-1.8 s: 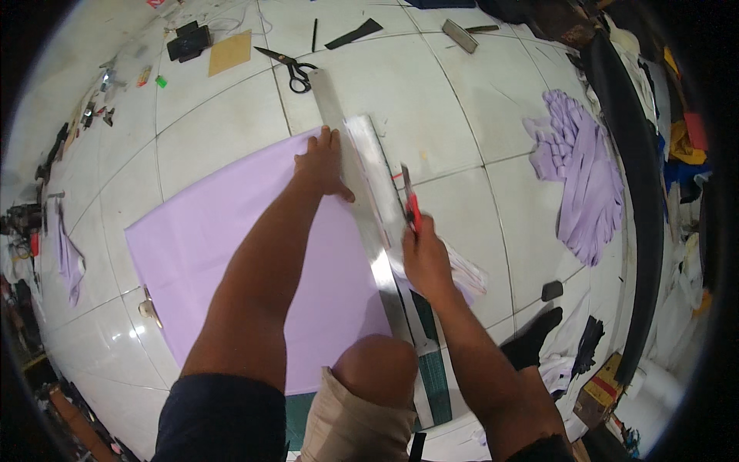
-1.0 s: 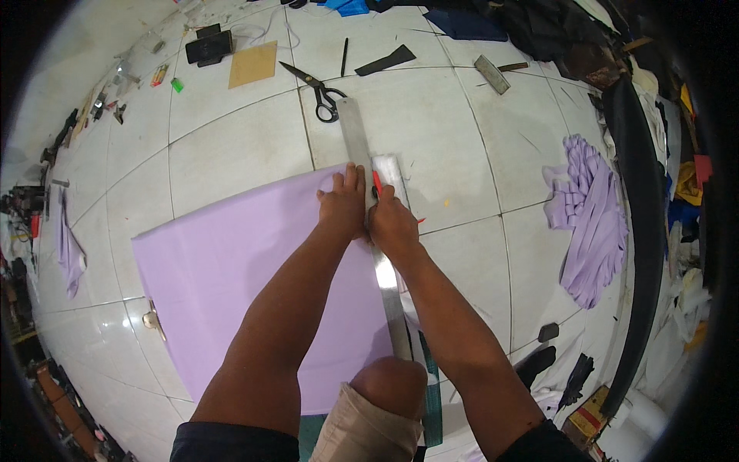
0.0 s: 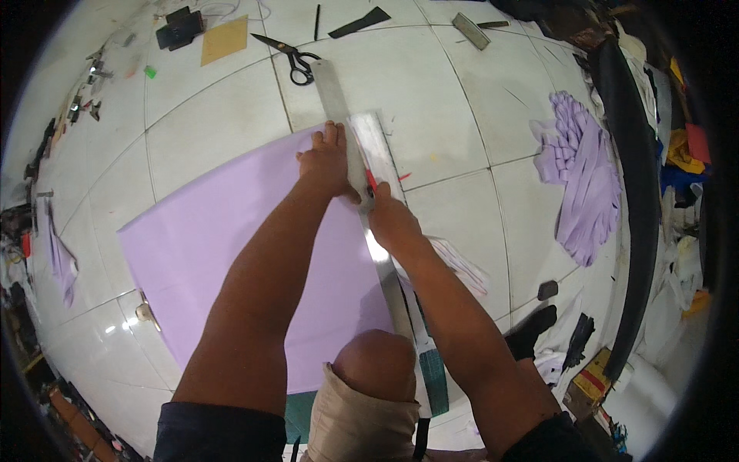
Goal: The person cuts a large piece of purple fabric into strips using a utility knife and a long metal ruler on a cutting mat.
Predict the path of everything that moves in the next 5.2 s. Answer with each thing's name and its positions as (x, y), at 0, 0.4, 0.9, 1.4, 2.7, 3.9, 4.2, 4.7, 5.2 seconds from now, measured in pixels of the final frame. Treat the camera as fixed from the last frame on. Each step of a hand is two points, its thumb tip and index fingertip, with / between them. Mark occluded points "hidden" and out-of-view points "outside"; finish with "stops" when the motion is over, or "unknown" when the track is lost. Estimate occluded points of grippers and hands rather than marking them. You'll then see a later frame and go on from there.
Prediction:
red utility knife: (372, 181) (404, 285) (384, 177) (383, 117) (382, 222) (425, 143) (358, 137) (358, 151) (407, 295)
bunch of white and lilac fabric offcuts: (389, 185) (389, 185) (399, 214) (398, 208) (408, 209) (407, 207) (438, 211) stops
left hand: (352, 201)/(336, 125) (350, 199)/(335, 123) (350, 200)/(333, 123) (345, 198)/(332, 123) (350, 199)/(334, 122) (344, 201)/(329, 124) (342, 187)/(334, 122) (349, 198)/(335, 120) (348, 198)/(334, 120)
right hand: (378, 205)/(380, 196) (402, 310)/(413, 299) (377, 191)/(379, 191) (377, 139)/(388, 137) (385, 249)/(395, 238) (420, 161)/(428, 162) (354, 163)/(365, 155) (365, 176)/(372, 168) (408, 319)/(418, 310)

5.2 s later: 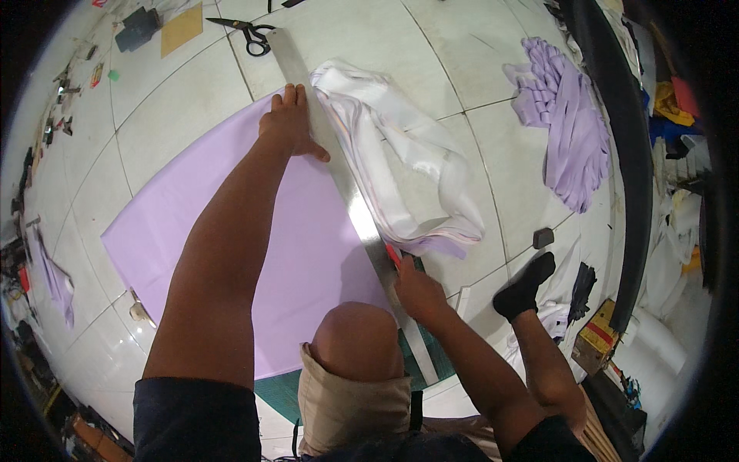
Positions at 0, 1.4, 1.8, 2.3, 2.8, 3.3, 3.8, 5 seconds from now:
red utility knife: (394, 255) (320, 100) (318, 98) (374, 205) (390, 124) (326, 116) (320, 101) (376, 94)
bunch of white and lilac fabric offcuts: (398, 162) (398, 162) (398, 162) (398, 162) (400, 139) (401, 130) (401, 130) (408, 121)
right hand: (398, 280)/(408, 269) (321, 126)/(332, 117) (323, 124)/(333, 114) (379, 232)/(388, 225) (378, 133)/(379, 137) (327, 138)/(340, 130) (321, 128)/(332, 115) (360, 113)/(375, 111)

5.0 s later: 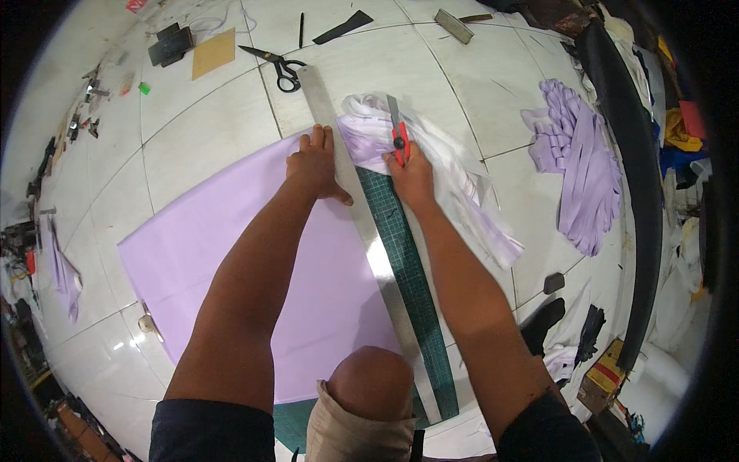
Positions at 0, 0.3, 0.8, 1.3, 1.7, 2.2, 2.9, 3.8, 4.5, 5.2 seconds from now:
red utility knife: (400, 139) (389, 150) (345, 144) (367, 204) (386, 172) (426, 140) (356, 172) (453, 176) (614, 351) (573, 396)
bunch of white and lilac fabric offcuts: (430, 167) (422, 167) (425, 166) (425, 166) (425, 166) (426, 161) (429, 169) (443, 173) (553, 358) (520, 389)
right hand: (383, 156)/(398, 155) (374, 163)/(390, 160) (347, 171)/(356, 158) (371, 226)/(380, 214) (377, 199)/(393, 193) (408, 154)/(425, 158) (359, 197)/(368, 187) (443, 192)/(453, 188) (588, 370)/(587, 359) (557, 394)/(563, 392)

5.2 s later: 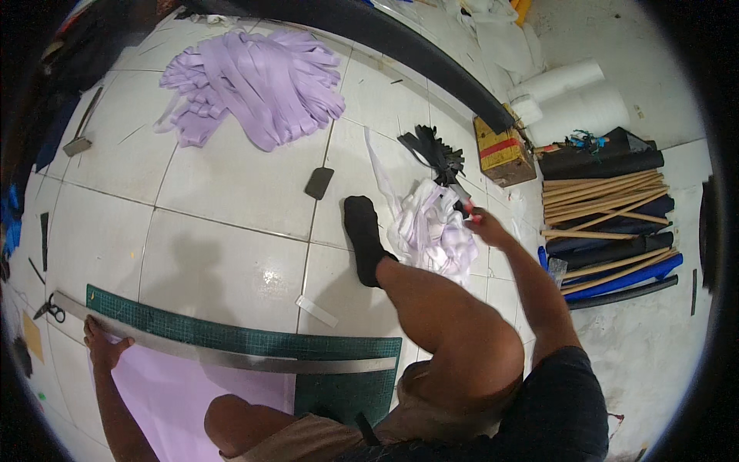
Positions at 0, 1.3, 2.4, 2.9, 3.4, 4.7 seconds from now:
red utility knife: (465, 208) hidden (274, 342) (250, 337) (248, 332) (285, 362)
left hand: (118, 350)/(74, 317) (101, 347)/(84, 343) (110, 370)/(87, 369) outside outside outside
right hand: (448, 225)/(453, 216) (397, 222)/(401, 208) (273, 351)/(277, 334) (261, 355)/(260, 336) (258, 352)/(259, 332) (263, 379)/(276, 361)

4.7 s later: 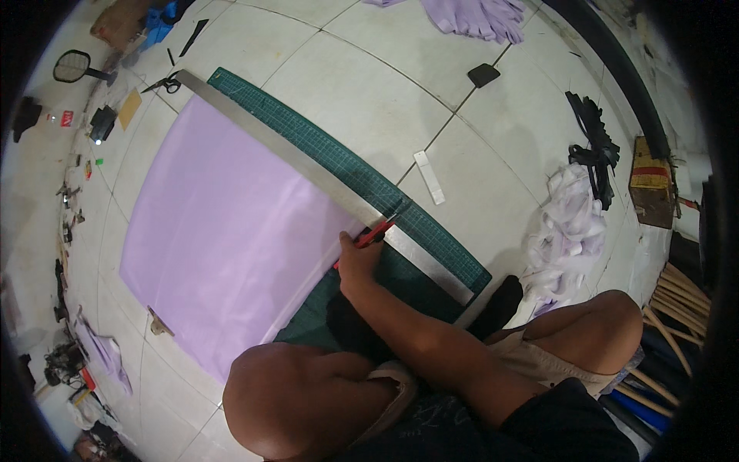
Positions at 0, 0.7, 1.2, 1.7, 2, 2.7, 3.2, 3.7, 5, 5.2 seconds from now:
red utility knife: (374, 233) (382, 218) (393, 221) (392, 218) (378, 218) (415, 180) (430, 185) (399, 226) (364, 199) (367, 203)
long metal ruler: (327, 181) (327, 181) (327, 181) (327, 181) (327, 181) (352, 160) (375, 164) (319, 180) (306, 183) (308, 188)
large folded purple fabric: (225, 237) (224, 236) (235, 236) (232, 234) (231, 241) (236, 223) (236, 214) (225, 226) stops
left hand: (297, 370)/(295, 371) (303, 370)/(298, 369) (309, 365)/(304, 365) (249, 345)/(245, 350) (268, 352)/(262, 357) (269, 327)/(239, 327) (330, 263)/(324, 239) (346, 264)/(330, 239) (318, 191)/(320, 172) (319, 191)/(317, 173)
right hand: (340, 232)/(366, 228) (348, 225)/(373, 219) (360, 232)/(383, 221) (361, 230)/(378, 219) (362, 240)/(381, 228) (408, 213)/(425, 188) (423, 215)/(439, 196) (387, 250)/(405, 230) (358, 212)/(368, 201) (360, 213)/(369, 204)

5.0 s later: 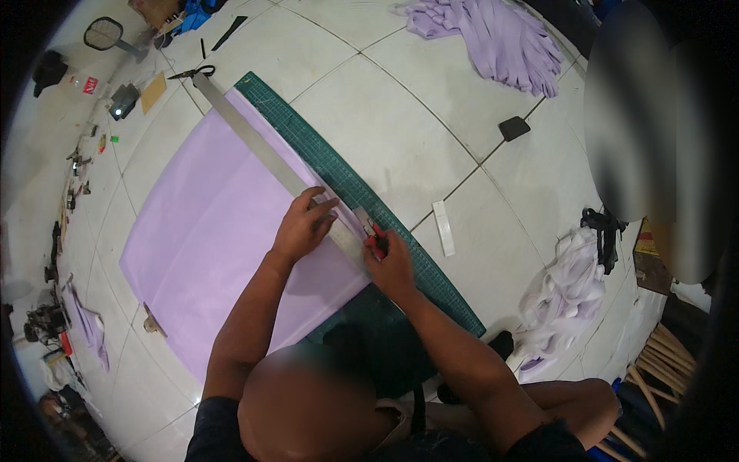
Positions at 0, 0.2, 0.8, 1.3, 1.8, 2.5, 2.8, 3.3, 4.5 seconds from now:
red utility knife: (375, 237) (378, 241) (381, 235) (386, 234) (391, 228) (393, 219) (394, 219) (405, 281) (450, 246)
left hand: (332, 221)/(337, 203) (332, 221)/(333, 204) (333, 219)/(332, 202) (334, 216)/(333, 199) (334, 216)/(333, 201) (334, 217)/(333, 201) (336, 214)/(335, 199) (306, 198)/(281, 170) (255, 158)/(233, 140)
right hand: (368, 249)/(379, 240) (370, 250)/(380, 243) (368, 247)/(379, 241) (368, 248)/(382, 240) (369, 244)/(386, 236) (381, 235)/(395, 230) (382, 233)/(398, 224) (387, 298)/(411, 284) (437, 258)/(453, 247)

